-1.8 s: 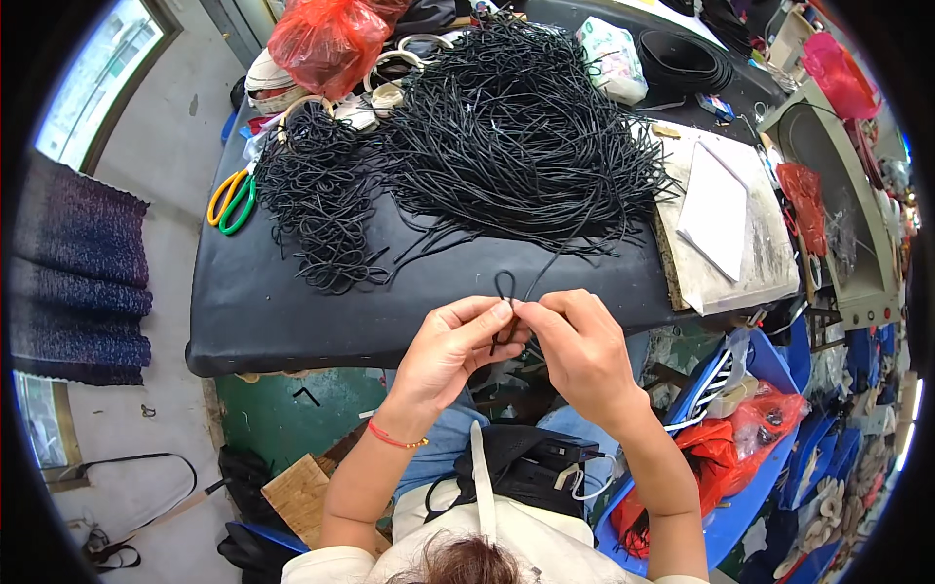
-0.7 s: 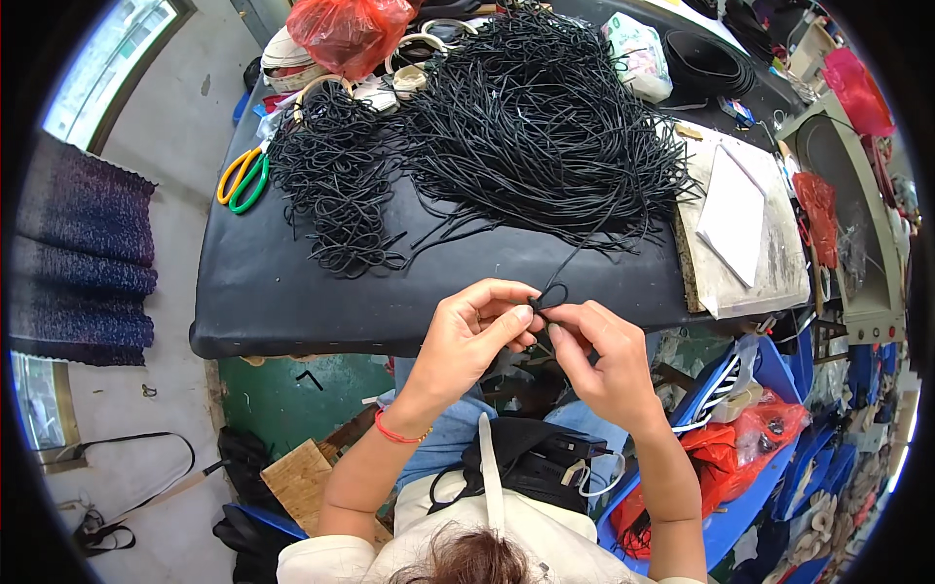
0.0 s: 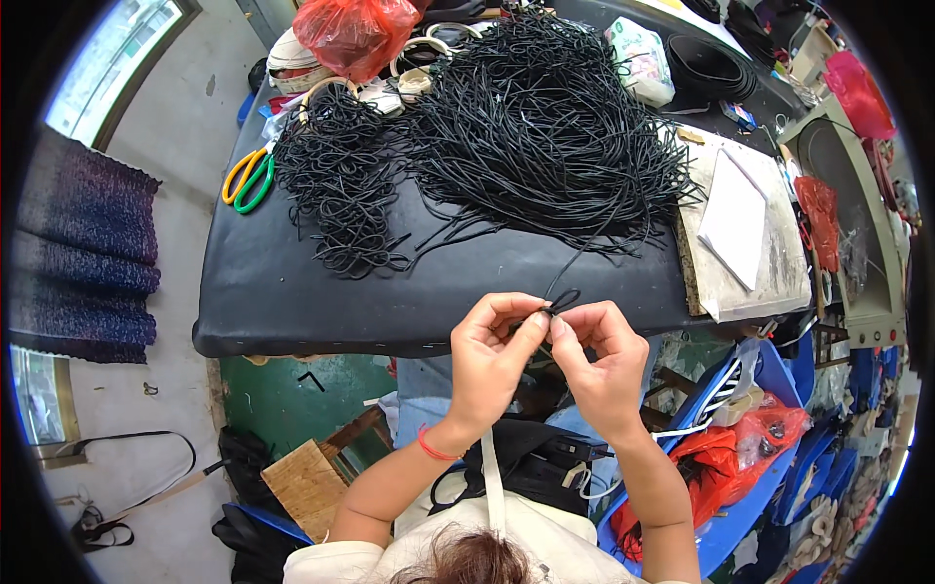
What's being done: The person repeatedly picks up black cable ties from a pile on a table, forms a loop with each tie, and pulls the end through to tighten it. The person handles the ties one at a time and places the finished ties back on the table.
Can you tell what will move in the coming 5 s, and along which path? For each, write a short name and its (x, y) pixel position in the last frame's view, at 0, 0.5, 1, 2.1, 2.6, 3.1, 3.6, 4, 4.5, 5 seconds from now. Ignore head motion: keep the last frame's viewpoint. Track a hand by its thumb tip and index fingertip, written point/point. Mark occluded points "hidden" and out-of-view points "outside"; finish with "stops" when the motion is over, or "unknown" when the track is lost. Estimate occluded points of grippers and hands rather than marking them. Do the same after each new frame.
black cord tie: (551, 311) (545, 339) (558, 341) (546, 330) (557, 330) (551, 342) (551, 332) (549, 322) (554, 322) (546, 320)
left hand: (542, 320)/(538, 303) (549, 354)/(543, 305) (560, 353)/(557, 351) (545, 339)/(549, 346) (561, 346)/(556, 325) (554, 357)/(547, 348) (542, 337)/(544, 337) (543, 330)/(548, 326) (547, 326)/(553, 330) (538, 318)/(546, 328)
right hand: (553, 323)/(563, 323) (557, 313)/(555, 317) (570, 305)/(570, 314) (561, 341)/(553, 331) (567, 310)/(560, 310) (555, 311)/(559, 321) (567, 320)/(559, 330) (563, 327)/(558, 320) stops

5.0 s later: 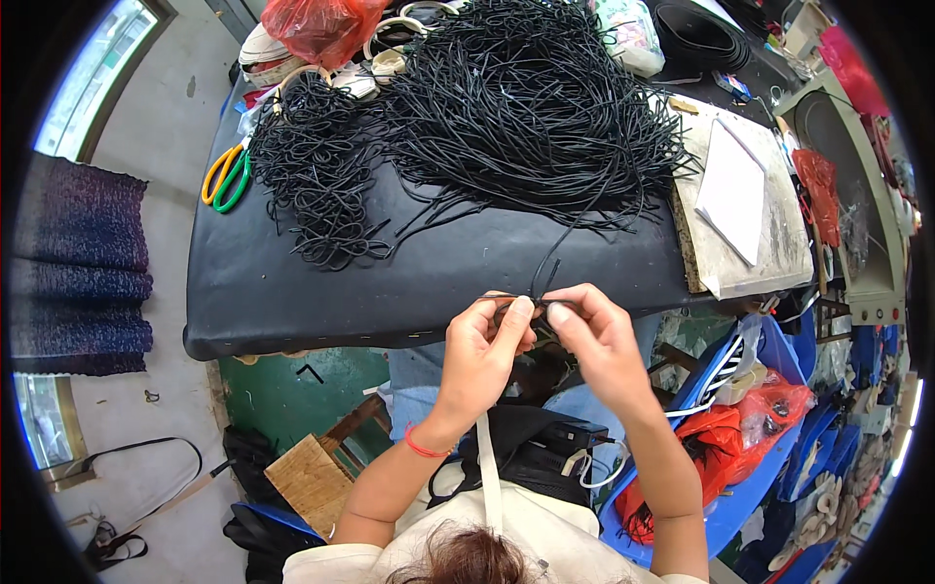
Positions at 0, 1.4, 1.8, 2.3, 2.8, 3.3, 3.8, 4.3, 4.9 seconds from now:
black cord tie: (536, 302) (560, 310) (568, 313) (568, 301) (537, 271) (515, 252) (534, 298) (542, 305) (541, 297)
left hand: (527, 301)/(537, 311) (571, 326)/(562, 318) (568, 322)/(560, 316) (559, 302)/(561, 317) (509, 291)/(523, 288) (480, 281)/(480, 275) (518, 292)/(519, 266) (527, 311)/(532, 296) (522, 300)/(534, 292)
right hand: (555, 310)/(547, 303) (572, 294)/(561, 298) (567, 279)/(561, 297) (571, 291)/(585, 307) (582, 281)/(551, 292) (540, 259)/(545, 244) (576, 290)/(572, 284) (558, 302)/(551, 303) (556, 298)/(553, 299)

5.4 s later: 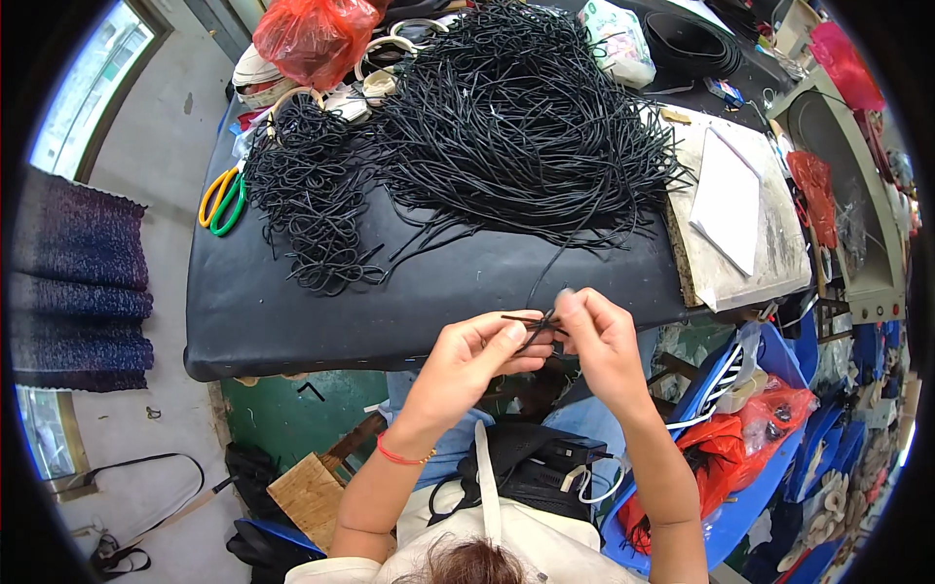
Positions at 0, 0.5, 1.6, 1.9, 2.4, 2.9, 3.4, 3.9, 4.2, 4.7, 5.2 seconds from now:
black cord tie: (544, 323) (533, 329) (535, 341) (533, 326) (537, 323) (501, 310) hidden hidden hidden hidden hidden
black cord tie: (552, 261) (552, 261) (552, 261) (552, 261) (552, 261) (552, 261) (527, 276) (536, 302) (492, 291) (489, 298) (511, 316)
left hand: (516, 318)/(540, 317) (525, 338)/(532, 319) (533, 343)/(534, 343) (519, 330)/(524, 322) (522, 319)/(533, 316) (475, 299)/(481, 294) (503, 306)/(497, 272) (496, 339)/(507, 328) (491, 306)/(510, 300) (484, 304)/(503, 298) (507, 316)/(524, 323)
right hand: (564, 298)/(556, 322) (552, 309)/(539, 315) (541, 328)/(554, 338) (556, 302)/(550, 320) (553, 318)/(549, 328) (578, 300)/(549, 309) (546, 283)/(542, 272) (580, 278)/(587, 261) (536, 319)/(527, 294) (525, 327)/(516, 306) (541, 337)/(532, 316)

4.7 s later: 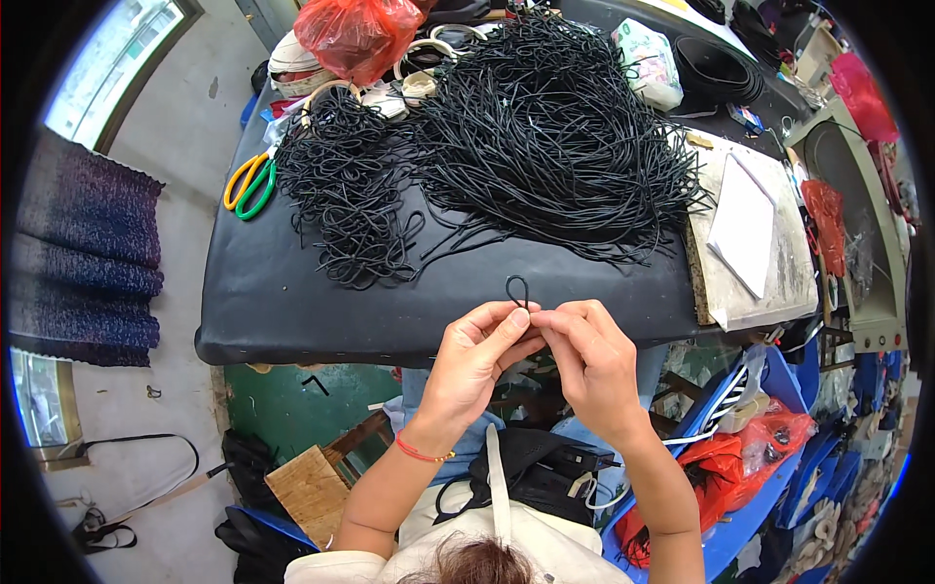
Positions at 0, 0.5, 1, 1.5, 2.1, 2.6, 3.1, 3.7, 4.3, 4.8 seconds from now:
black cord tie: (522, 302) (540, 321) (561, 359) (544, 335) (548, 333) (555, 351) (567, 358) (575, 355) (567, 331) (562, 335)
left hand: (513, 308)/(530, 304) (534, 322)/(549, 330) (546, 366)/(557, 357) (534, 340)/(541, 321) (548, 352)/(534, 322) (558, 376)/(554, 357) (560, 369)/(557, 367) (563, 373)/(566, 360) (556, 347)/(559, 345) (558, 347)/(557, 348)
right hand: (551, 333)/(545, 312) (564, 344)/(559, 323) (576, 334)/(574, 320) (556, 372)/(542, 354) (554, 341)/(569, 336) (561, 337)/(558, 340) (570, 326)/(566, 336) (580, 321)/(581, 333) (579, 341)/(575, 339) (577, 354)/(567, 334)

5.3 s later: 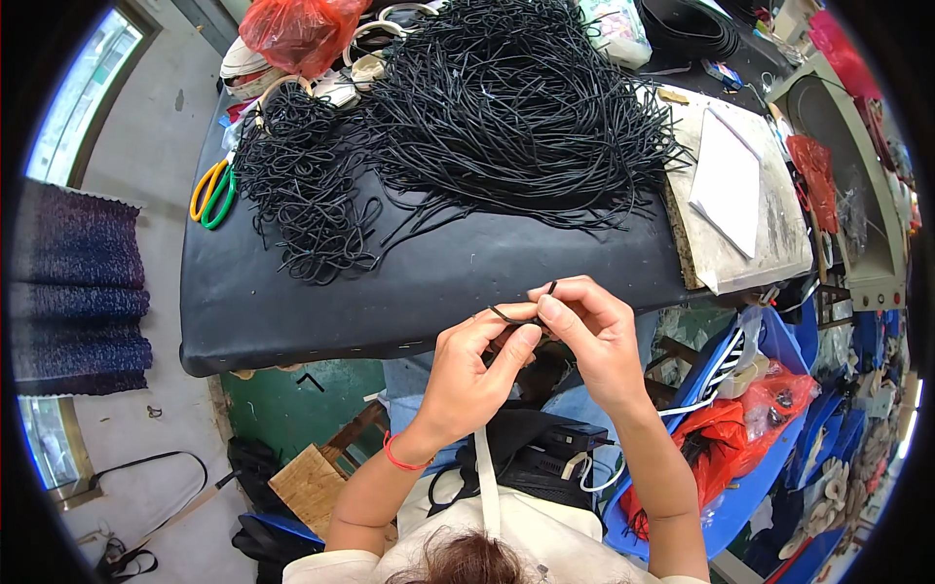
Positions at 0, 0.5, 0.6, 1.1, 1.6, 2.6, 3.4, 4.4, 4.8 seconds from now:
black cord tie: (536, 320) (544, 327) (540, 317) (536, 314) (544, 316) (545, 326) (530, 301) (380, 262) hidden
left hand: (536, 330)/(540, 311) (542, 338)/(535, 337) (538, 328)/(535, 329) (535, 328)/(532, 332) (538, 333)/(539, 316) (546, 331)/(540, 330) (510, 309)/(524, 304) (376, 267)/(370, 263) (445, 257)/(442, 225)
right hand: (549, 301)/(536, 292) (544, 293)/(548, 299) (553, 286)/(553, 290) (546, 305)/(552, 315) (557, 290)/(555, 303) (547, 288)/(554, 304) (567, 280)/(540, 299) (535, 259)/(536, 254) (527, 228)/(527, 217)

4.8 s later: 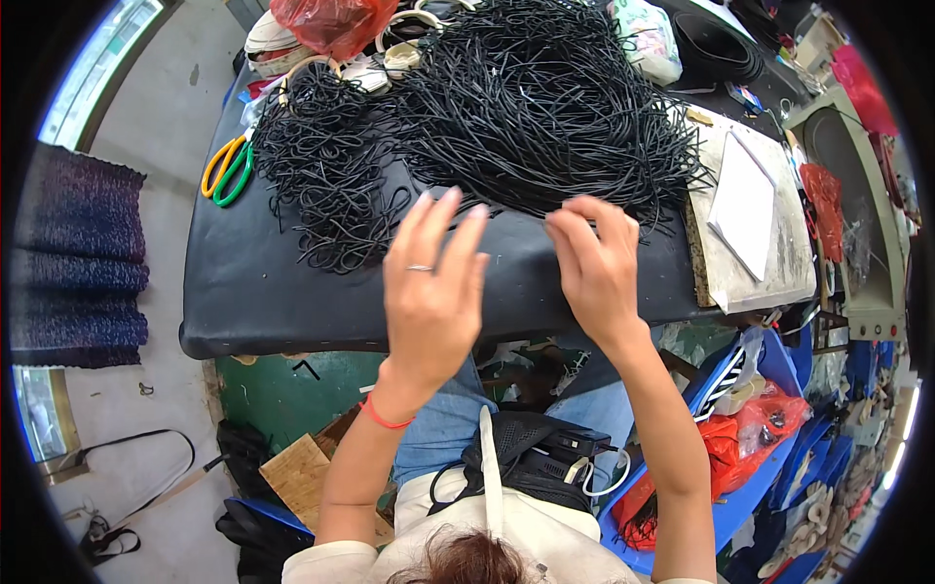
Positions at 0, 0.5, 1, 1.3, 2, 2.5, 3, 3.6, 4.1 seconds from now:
black cord tie: hidden (575, 310) (526, 283) (531, 289) (490, 305) (532, 313) (543, 323) (527, 295) (560, 313)
left hand: (477, 255)/(477, 222) (536, 334)/(544, 323) (518, 286)/(534, 279) (526, 297)/(540, 286) (479, 270)/(495, 273) (527, 316)/(536, 320) (537, 335)/(547, 299) (518, 315)/(527, 299) (544, 328)/(555, 316)
right hand: (557, 234)/(559, 223) (623, 293)/(631, 271) (556, 310)/(553, 285) (555, 314)/(552, 288) (567, 341)/(558, 318) (565, 341)/(558, 314) (572, 304)/(566, 299) (589, 352)/(588, 346) (562, 304)/(557, 301)

